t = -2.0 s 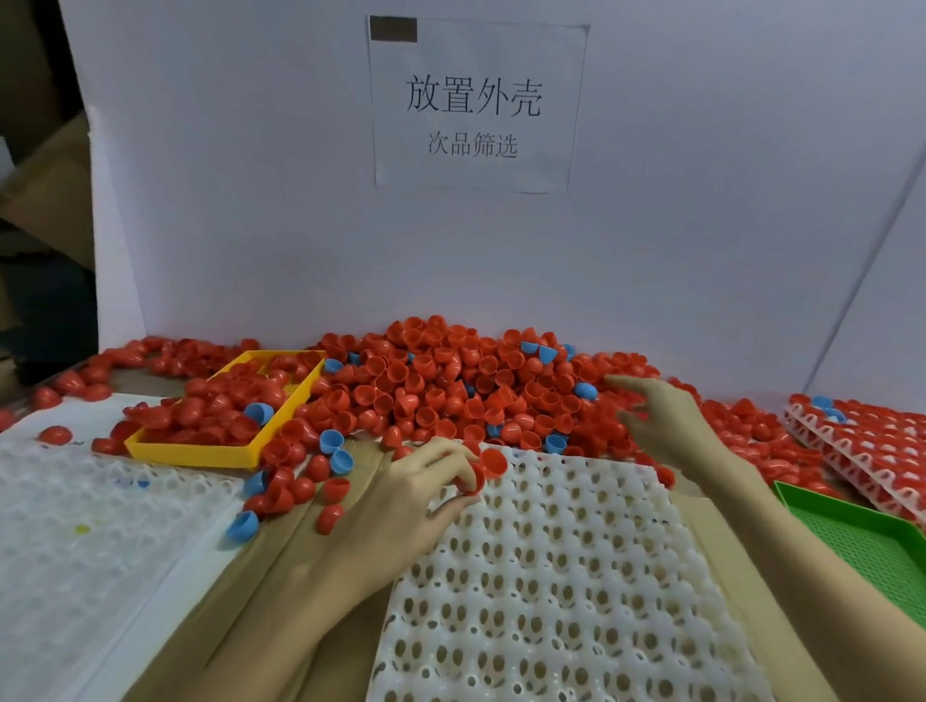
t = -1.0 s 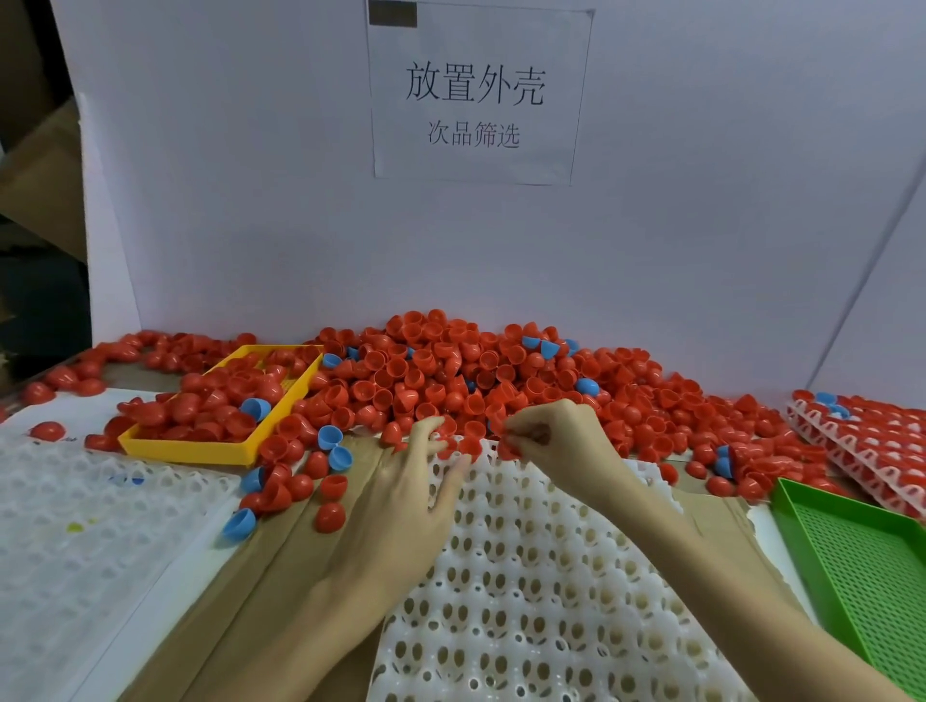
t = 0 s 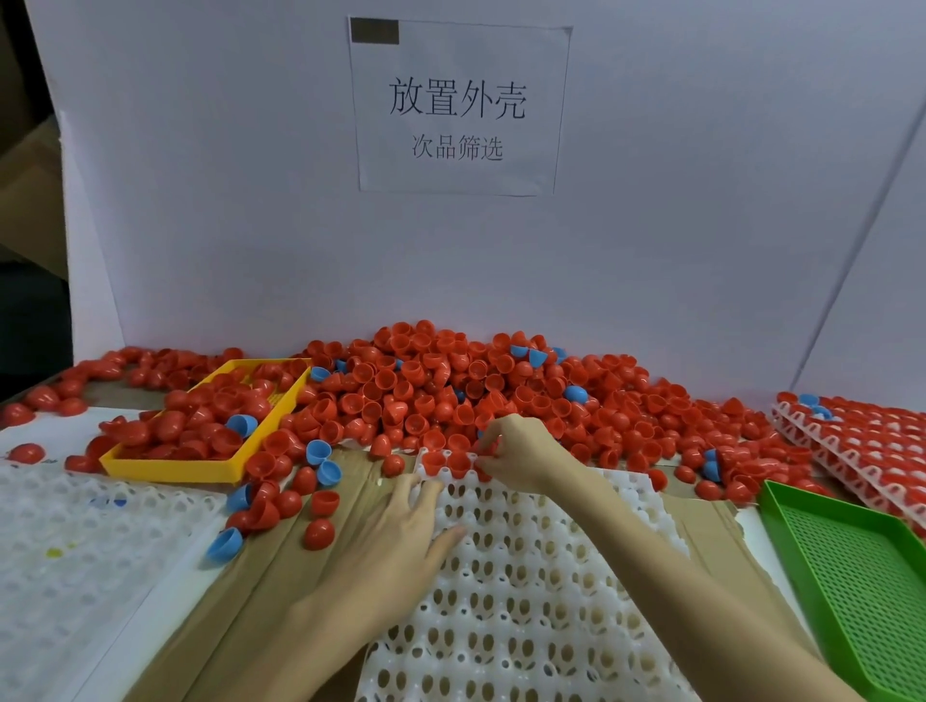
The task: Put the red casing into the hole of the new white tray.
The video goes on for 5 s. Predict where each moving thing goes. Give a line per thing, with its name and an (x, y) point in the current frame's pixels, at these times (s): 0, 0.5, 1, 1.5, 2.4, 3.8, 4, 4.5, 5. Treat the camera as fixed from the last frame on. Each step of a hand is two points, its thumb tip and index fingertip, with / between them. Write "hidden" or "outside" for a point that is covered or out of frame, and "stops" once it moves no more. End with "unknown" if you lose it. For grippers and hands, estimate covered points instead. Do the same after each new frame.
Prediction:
red hinged casing: hidden hidden hidden (584, 430) (556, 473) (530, 549) (544, 479) (509, 462) (521, 472)
left hand: (461, 513)/(447, 473) (453, 492)/(445, 479) (461, 508)/(451, 504) (481, 505)/(485, 480) (314, 403)/(309, 370) (522, 536)/(532, 514) (470, 481)/(470, 462) (431, 485)/(424, 468) (435, 499)/(435, 469)
right hand: (487, 450)/(483, 448) (606, 446)/(575, 415) (607, 446)/(585, 439) (600, 446)/(587, 433) (589, 498)/(561, 477) (535, 550)/(522, 534) (560, 484)/(546, 472) (527, 450)/(519, 458) (573, 409)/(541, 393)

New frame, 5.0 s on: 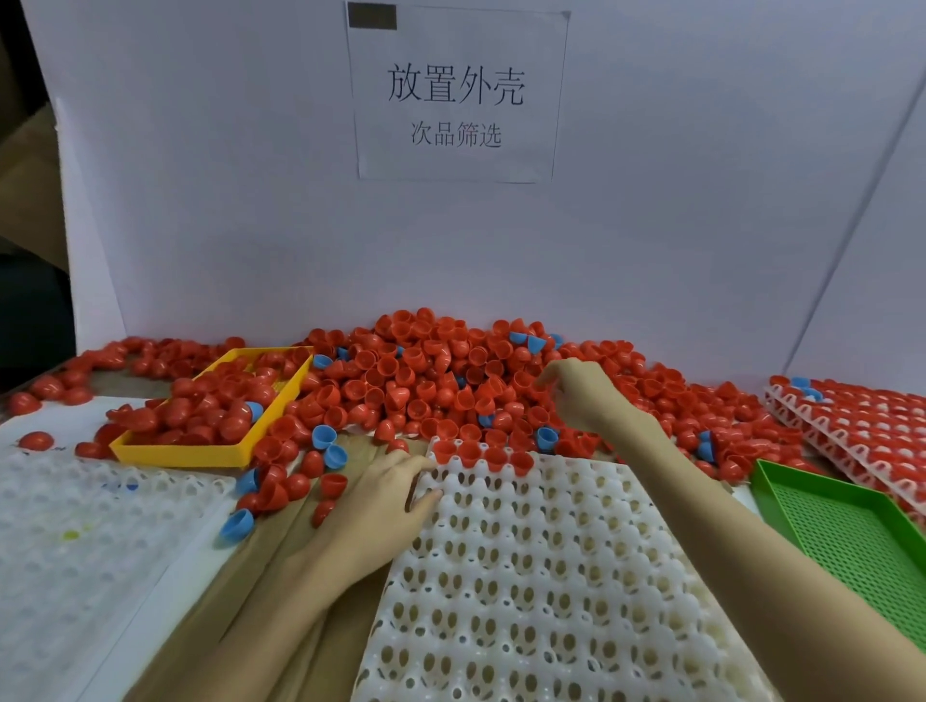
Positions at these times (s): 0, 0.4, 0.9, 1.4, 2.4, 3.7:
red hinged casing: hidden (544, 419) (585, 441) (568, 480) (581, 475) (450, 463)
red hinged casing: hidden hidden (567, 479) (523, 527) (314, 396) hidden
left hand: (439, 479)/(439, 452) (440, 479)/(439, 454) (524, 485)/(526, 440) (511, 495)/(552, 464) (339, 389)/(324, 364) (443, 457)/(460, 436)
right hand: (572, 393)/(540, 377) (562, 410)/(540, 412) (577, 441)/(562, 429) (559, 477)/(550, 474) (583, 479)/(570, 486) (470, 460)/(459, 455)

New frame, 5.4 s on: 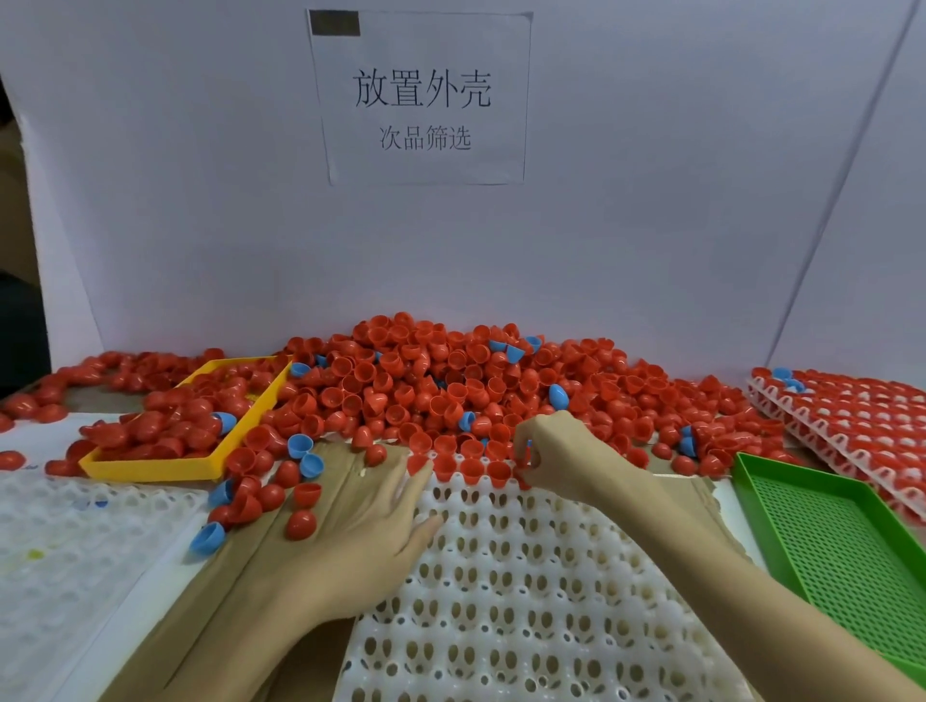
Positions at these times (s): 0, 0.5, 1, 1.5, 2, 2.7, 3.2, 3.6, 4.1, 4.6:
red hinged casing: hidden hidden hidden hidden hidden hidden (554, 483) (509, 506) (499, 500) (493, 524)
right hand: (527, 465)/(521, 461) (550, 430)/(497, 417) (533, 416)/(530, 413) (496, 512)/(486, 505) (623, 452)/(605, 447) (595, 437)/(585, 436) (551, 465)/(539, 460) (537, 457)/(530, 456) (560, 445)/(545, 431) (506, 525)/(493, 494)

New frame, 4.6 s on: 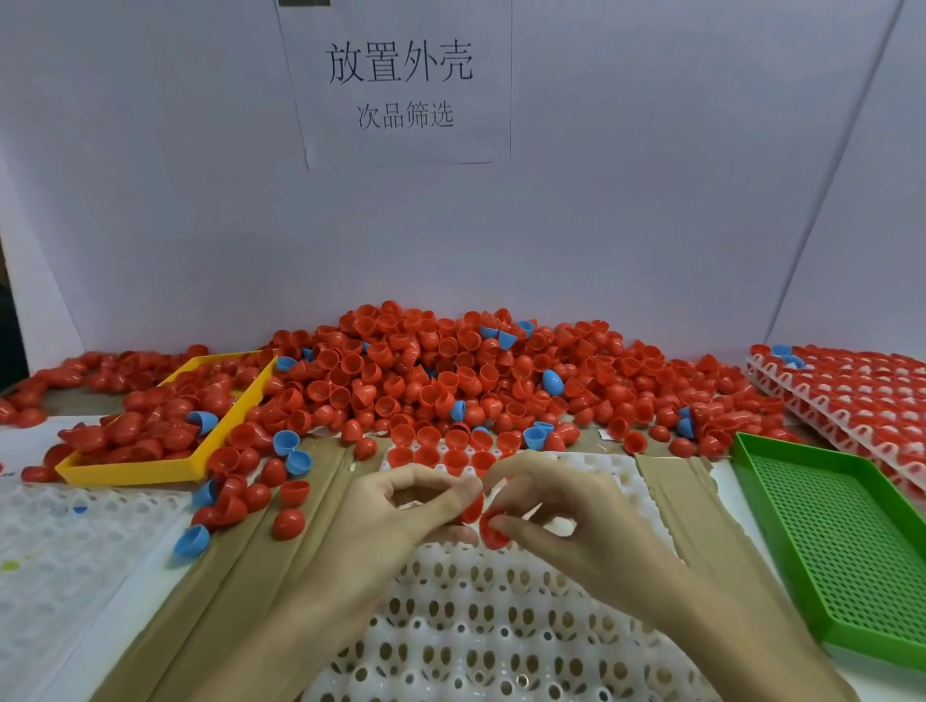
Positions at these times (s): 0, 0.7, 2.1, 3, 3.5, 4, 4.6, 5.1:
red hinged casing: (483, 518) (490, 524) (535, 453) stops
red hinged casing: hidden hidden hidden (620, 409) (569, 429) (503, 484) (570, 455) (562, 459)
left hand: (477, 478)/(473, 483) (480, 499)/(481, 490) (359, 459)/(368, 456) (410, 483)/(411, 454) (463, 490)/(469, 471) (494, 485)/(501, 466) (447, 462)/(422, 410) (424, 483)/(401, 440)
right hand: (496, 518)/(482, 487) (493, 527)/(485, 505) (646, 431)/(628, 436) (615, 407)/(614, 397) (601, 420)/(565, 412) (538, 475)/(514, 468) (585, 454)/(567, 433) (564, 448)/(553, 451)

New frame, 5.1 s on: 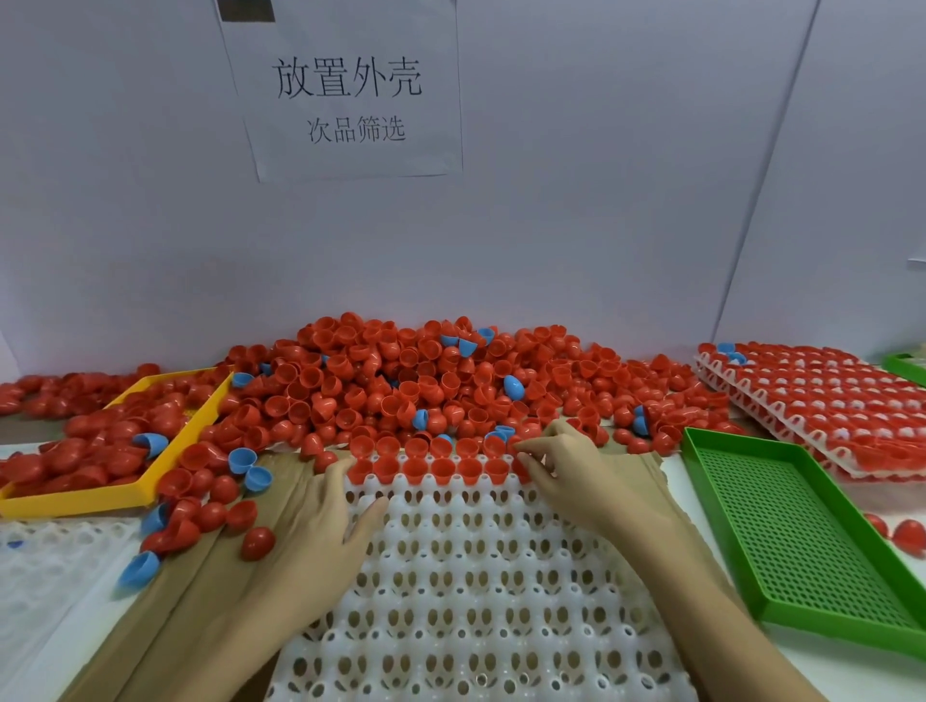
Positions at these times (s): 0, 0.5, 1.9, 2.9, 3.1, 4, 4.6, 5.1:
red hinged casing: hidden hidden hidden hidden (546, 413) (571, 460) stops
right hand: (521, 451)/(511, 454) (580, 432)/(541, 397) (544, 434)/(543, 444) (562, 413)/(542, 402) (550, 420)/(539, 404) (563, 445)/(564, 441) (576, 451)/(571, 452) (578, 433)/(576, 461)

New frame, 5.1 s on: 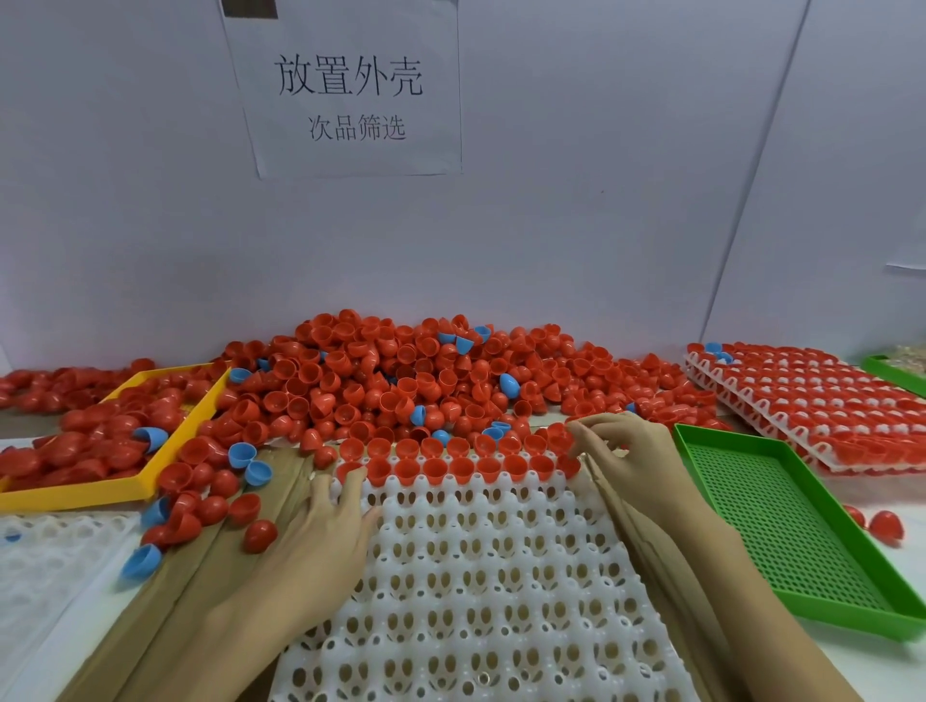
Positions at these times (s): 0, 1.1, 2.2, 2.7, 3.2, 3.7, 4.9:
clump of red casings: hidden hidden hidden hidden (441, 381) (375, 450) (266, 417)
red hinged casing: hidden hidden hidden hidden hidden (421, 477) (403, 512)
left hand: (373, 497)/(367, 458) (371, 502)/(366, 465) (336, 478)/(338, 467) (338, 481)/(337, 479) (334, 460)/(338, 460) (413, 449)/(431, 455) (305, 410)/(320, 423)
right hand: (574, 427)/(572, 455) (545, 412)/(545, 393) (349, 499)/(347, 497) (451, 382)/(420, 352) (435, 400)/(450, 385) (412, 492)/(415, 465) (390, 487)/(401, 483)

